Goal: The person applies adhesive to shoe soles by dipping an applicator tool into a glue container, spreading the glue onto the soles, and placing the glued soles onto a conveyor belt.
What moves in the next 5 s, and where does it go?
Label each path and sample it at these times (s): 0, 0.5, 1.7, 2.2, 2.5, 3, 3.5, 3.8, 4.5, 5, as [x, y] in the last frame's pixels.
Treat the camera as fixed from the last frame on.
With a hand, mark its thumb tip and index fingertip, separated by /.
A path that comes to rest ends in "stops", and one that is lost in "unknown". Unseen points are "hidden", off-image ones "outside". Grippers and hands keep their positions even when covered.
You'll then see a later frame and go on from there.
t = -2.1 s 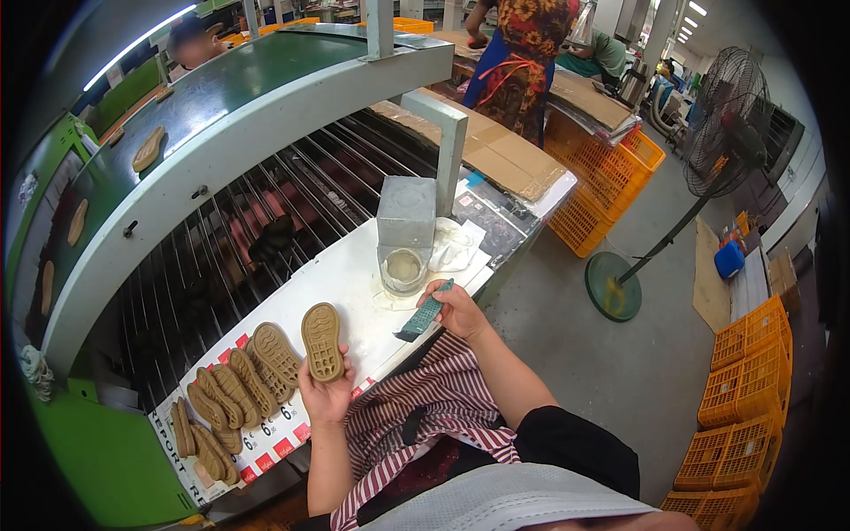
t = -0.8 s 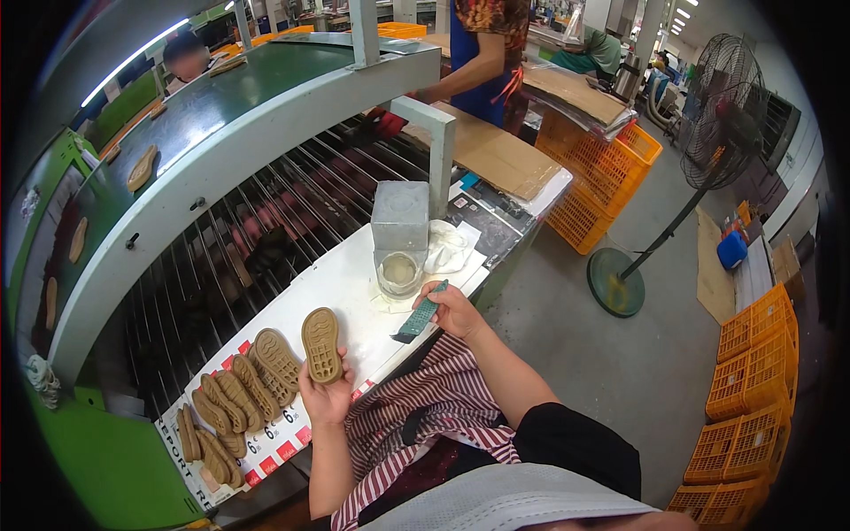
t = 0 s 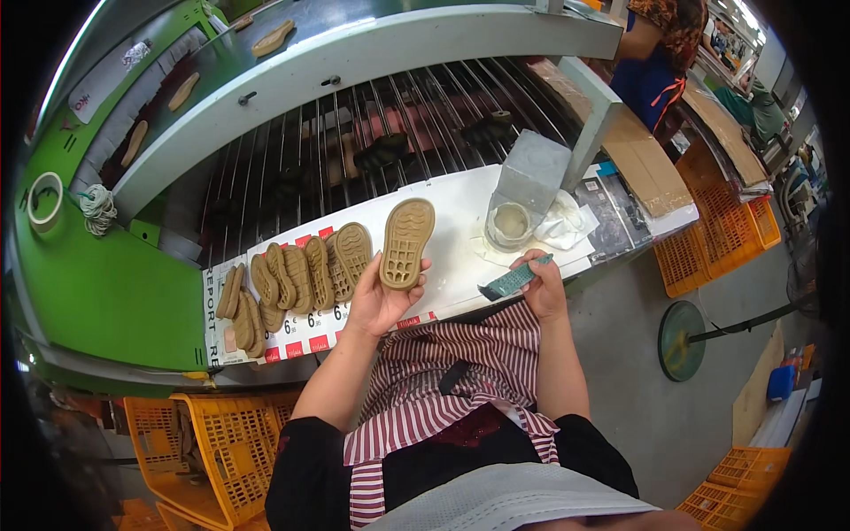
green glue brush: [513, 279] [531, 284] [517, 259] [510, 236] [503, 239] [505, 251] [439, 289] [432, 292] [390, 329] [414, 316]
tan rubber shoe sole: [405, 243] outside hidden hidden hidden hidden hidden hidden hidden hidden
tan rubber shoe sole: [353, 252] [353, 252] [361, 252] [349, 269] [364, 280] [364, 280] [381, 295] [384, 301] [393, 301] [405, 315]
left hand: [378, 254]/[412, 243] outside [375, 269]/[341, 236] [341, 271]/[358, 263] [348, 280]/[374, 269] [379, 293]/[378, 262] [416, 298]/[374, 261] [420, 301]/[376, 265] [420, 305]/[383, 272] [437, 342]/[434, 307]
right hand: [533, 264]/[528, 258] [551, 263]/[544, 259] [539, 250]/[534, 243] [508, 232]/[516, 229] [499, 233]/[509, 235] [505, 245]/[513, 248] [444, 300]/[453, 289] [432, 302]/[442, 289] [392, 341]/[396, 325] [427, 314]/[423, 301]

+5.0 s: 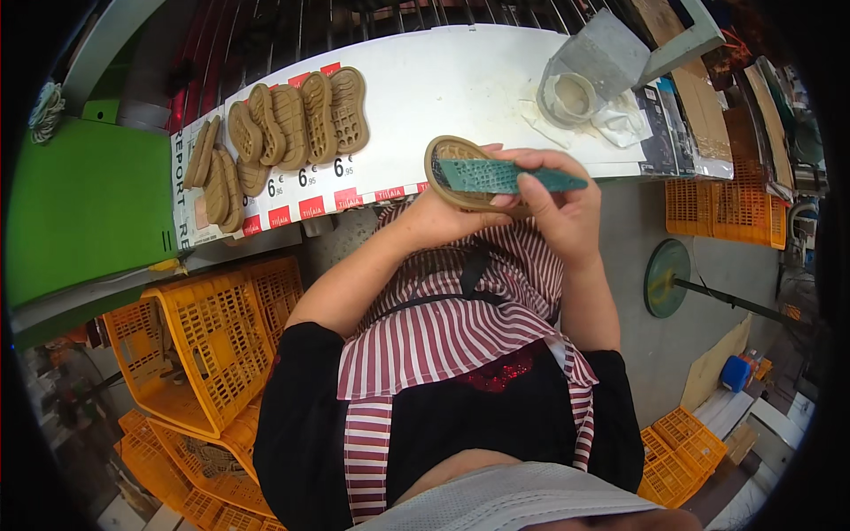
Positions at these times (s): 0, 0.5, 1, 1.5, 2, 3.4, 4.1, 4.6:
green glue brush: [502, 177] [537, 187] [540, 190] [517, 194] [595, 129] [593, 133] [587, 145] [592, 151]
tan rubber shoe sole: [467, 173] [486, 187] [477, 162] [483, 197] [507, 154] [480, 78] [470, 87] [473, 91]
left hand: [509, 220]/[507, 168] [487, 236]/[511, 192] [452, 162]/[488, 153] [466, 165]/[510, 188] [463, 137]/[514, 149] [443, 89]/[485, 83] [435, 100]/[476, 92] [435, 104]/[479, 96]
right hand: [526, 178]/[519, 155] [562, 169]/[549, 163] [571, 174]/[558, 164] [537, 174]/[523, 167] [616, 132]/[606, 118] [616, 127]/[608, 119] [612, 140]/[604, 130] [616, 143]/[606, 137]

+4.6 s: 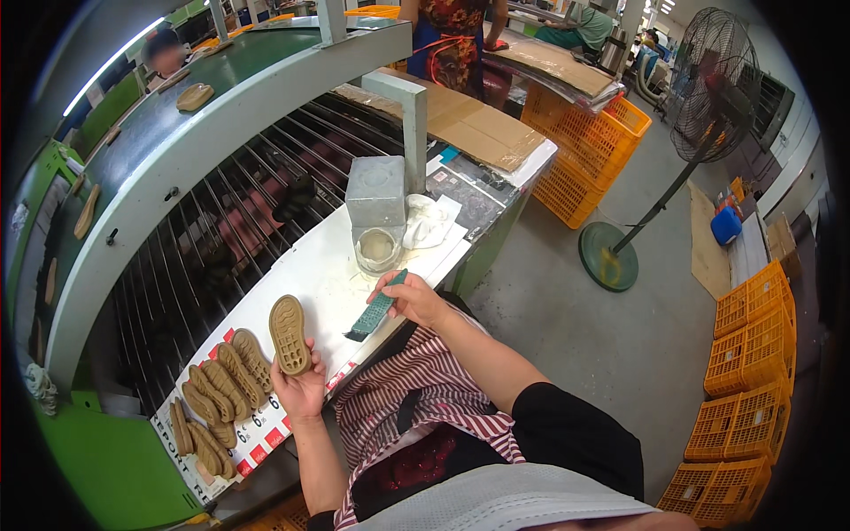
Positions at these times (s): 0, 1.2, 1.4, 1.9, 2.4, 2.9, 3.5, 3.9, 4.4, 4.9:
green glue brush: [376, 308] [375, 309] [375, 309] [370, 310] [360, 313] [346, 324] [357, 321] [369, 317] stops
tan rubber shoe sole: [290, 335] [288, 334] [288, 335] [285, 335] [279, 336] [264, 351] [273, 349] [282, 342] stops
left hand: [278, 356]/[293, 336] [277, 356]/[293, 335] [277, 357]/[292, 335] [273, 355]/[288, 334] [266, 357]/[281, 338] [254, 368]/[268, 351] [262, 368]/[276, 350] [271, 362]/[287, 342] stops
right hand: [386, 287]/[379, 289] [385, 291]/[378, 290] [385, 291]/[378, 291] [379, 290]/[373, 290] [369, 293]/[363, 294] [357, 303]/[350, 301] [366, 302]/[361, 299] [379, 298]/[371, 295] unknown

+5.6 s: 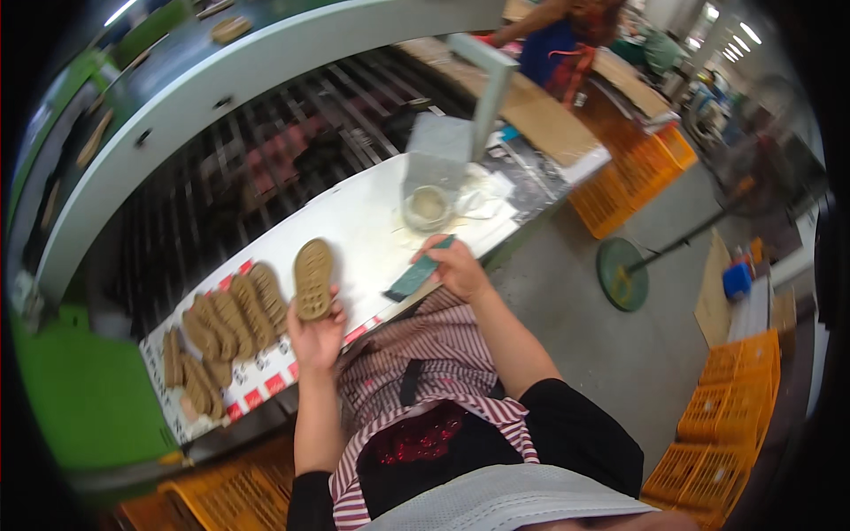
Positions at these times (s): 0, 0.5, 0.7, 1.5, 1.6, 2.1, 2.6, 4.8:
green glue brush: [417, 272] [422, 272] [429, 271] [433, 277] [430, 281] [423, 299] [415, 286] [381, 322]
tan rubber shoe sole: [313, 279] [320, 250] [340, 134] hidden hidden hidden hidden hidden
tan rubber shoe sole: [201, 333] [201, 333] [201, 333] [204, 341] [205, 342] [207, 347] [202, 366] [353, 319]
left hand: [292, 300]/[316, 281] [296, 271]/[325, 243] [300, 156]/[346, 123] [319, 62]/[320, 51] [257, 153]/[254, 131] [193, 343]/[176, 346] [204, 359]/[200, 360] [377, 323]/[335, 298]
right hand: [433, 250]/[424, 250] [436, 249]/[430, 247] [442, 248]/[437, 246] [442, 252]/[436, 250] [442, 259]/[434, 255] [437, 279]/[428, 274] [431, 266]/[423, 260] [388, 331]/[392, 315]

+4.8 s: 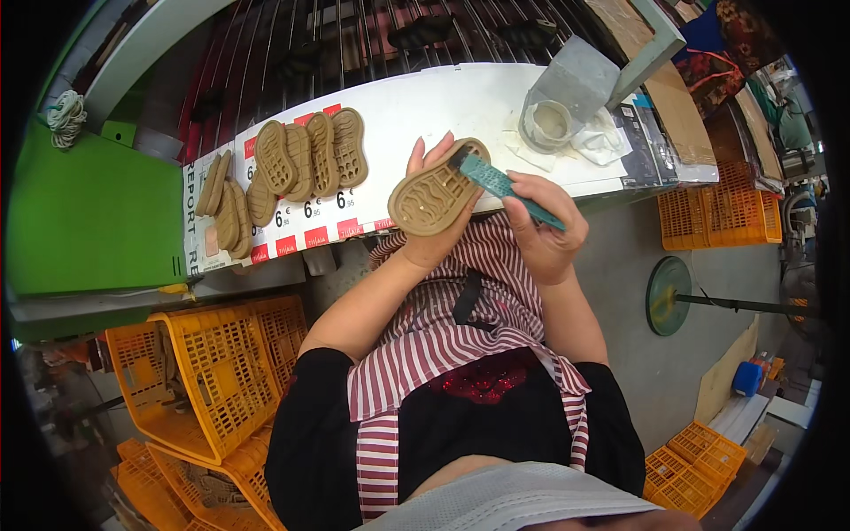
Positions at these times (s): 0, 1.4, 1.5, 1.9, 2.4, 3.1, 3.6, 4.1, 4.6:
green glue brush: [502, 186] [497, 207] [502, 210] [505, 212] [478, 223] [515, 184] [568, 165] [589, 162] [609, 157]
tan rubber shoe sole: [436, 189] [461, 218] [455, 212] [447, 197] [457, 223] [459, 190] [454, 157] [497, 112] hidden
left hand: [481, 193]/[452, 142] [470, 263]/[487, 216] [466, 256]/[483, 205] [430, 197]/[461, 185] [438, 196]/[480, 211] [424, 180]/[470, 182] [424, 163]/[465, 155] [464, 118]/[501, 115] unknown
right hand: [504, 200]/[520, 183] [517, 189]/[505, 183] [526, 193]/[514, 186] [527, 196]/[514, 189] [495, 209]/[481, 207] [520, 194]/[515, 177] [600, 158]/[591, 144] [612, 148]/[606, 140] [625, 146]/[619, 140]

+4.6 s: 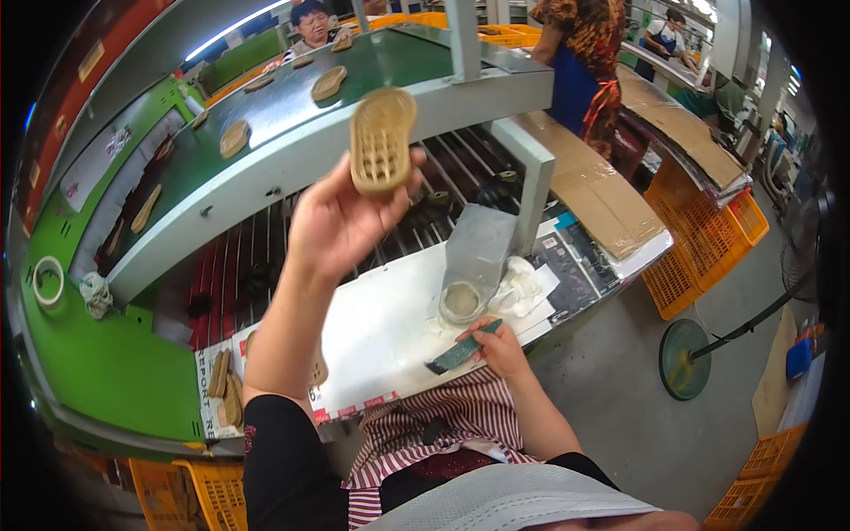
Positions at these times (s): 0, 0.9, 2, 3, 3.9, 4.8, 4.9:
green glue brush: [462, 349] [444, 368] [417, 377] [438, 333] [437, 334] [366, 389] [362, 389]
tan rubber shoe sole: [223, 373] [223, 373] [230, 374] [314, 359] [350, 366] [368, 374] [371, 376]
tan rubber shoe sole: [215, 374] [215, 374] [215, 370] [259, 371] stops
left hand: [346, 157]/[394, 138] [331, 375]/[340, 363] [211, 397]/[193, 386] [289, 387]/[305, 358] [346, 388]/[327, 353] [367, 388]/[326, 360] [370, 389]/[327, 361]
right hand: [477, 333]/[471, 329] [454, 355]/[453, 347] [428, 370]/[425, 362] [458, 332]/[454, 324] [432, 331]/[444, 329] [368, 396]/[372, 388] [365, 395]/[368, 387]

